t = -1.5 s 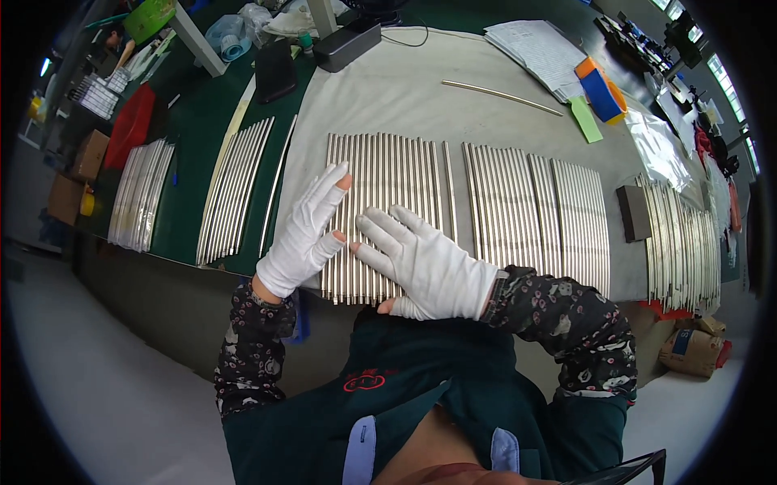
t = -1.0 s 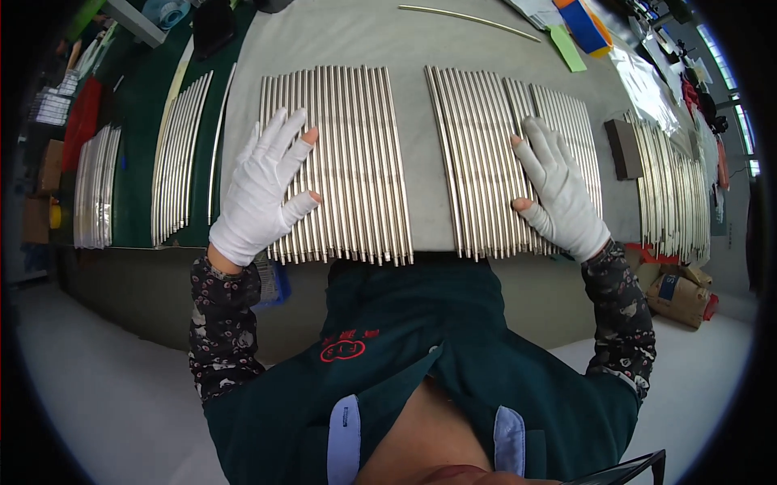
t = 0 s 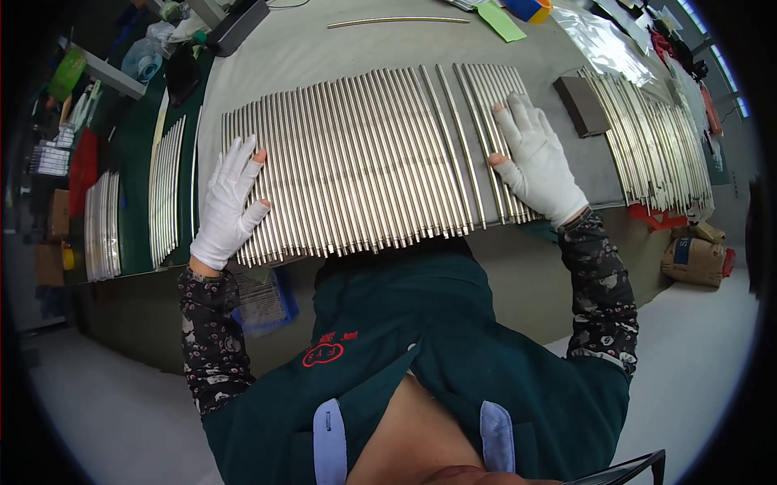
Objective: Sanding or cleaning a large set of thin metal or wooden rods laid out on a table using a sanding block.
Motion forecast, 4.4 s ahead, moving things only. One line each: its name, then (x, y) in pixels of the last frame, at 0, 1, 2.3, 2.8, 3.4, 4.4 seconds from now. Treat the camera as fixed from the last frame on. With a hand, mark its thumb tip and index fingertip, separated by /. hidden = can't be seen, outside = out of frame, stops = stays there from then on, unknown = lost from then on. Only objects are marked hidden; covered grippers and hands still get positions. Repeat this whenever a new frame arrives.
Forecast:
row of shiny metal rods: (370, 161) (405, 154) (403, 147) (396, 156) (380, 162) (374, 162)
left hand: (272, 205)/(262, 148) (470, 210)/(497, 159) (486, 236)/(512, 181) (386, 220)/(408, 149) (320, 169)/(319, 99) (428, 316)/(463, 292)
right hand: (485, 158)/(501, 106) (538, 144)/(523, 118) (556, 141)/(533, 120) (564, 147)/(538, 130) (570, 145)/(545, 128) unknown

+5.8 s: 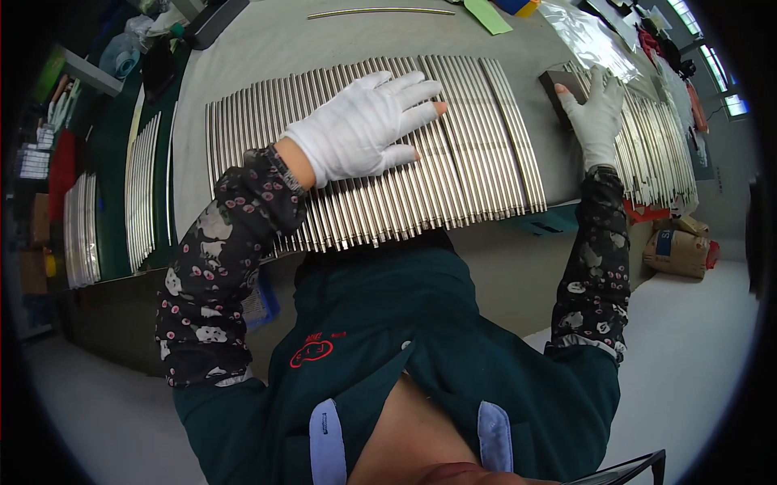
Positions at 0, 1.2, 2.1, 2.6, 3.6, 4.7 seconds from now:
row of shiny metal rods: (374, 164) (372, 148) (373, 146) (375, 148) (384, 152) (382, 152)
dark brown sanding block: (563, 97) (528, 217) (556, 226) (536, 229) (499, 238) (482, 223)
left hand: (408, 152)/(441, 104) (511, 162)/(519, 129) (510, 155)/(521, 118) (429, 84)/(419, 51) (433, 112)/(412, 53) (432, 112)/(411, 55)
right hand: (558, 86)/(595, 69) (515, 246)/(538, 200) (536, 251)/(564, 207) (517, 255)/(545, 210) (482, 271)/(506, 218) (471, 259)/(486, 203)

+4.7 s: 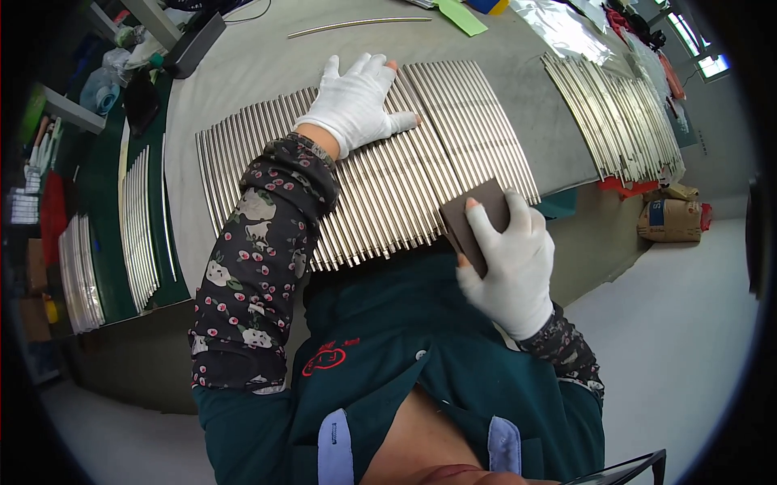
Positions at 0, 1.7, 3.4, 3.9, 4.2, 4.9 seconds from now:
row of shiny metal rods: (368, 165) (364, 168) (384, 163) (392, 159) stops
dark brown sanding block: (475, 223) (472, 239) (581, 222) (576, 221) (501, 235) (554, 220)
left hand: (412, 119)/(385, 65) (407, 119)/(382, 60) (450, 165)/(485, 133) (495, 150)/(516, 123) (500, 150)/(516, 122) (490, 124)/(494, 74)
right hand: (469, 259)/(476, 203) (466, 281)/(468, 225) (564, 239)/(595, 202) (558, 239)/(588, 203) (505, 264)/(520, 212) (535, 246)/(559, 201)

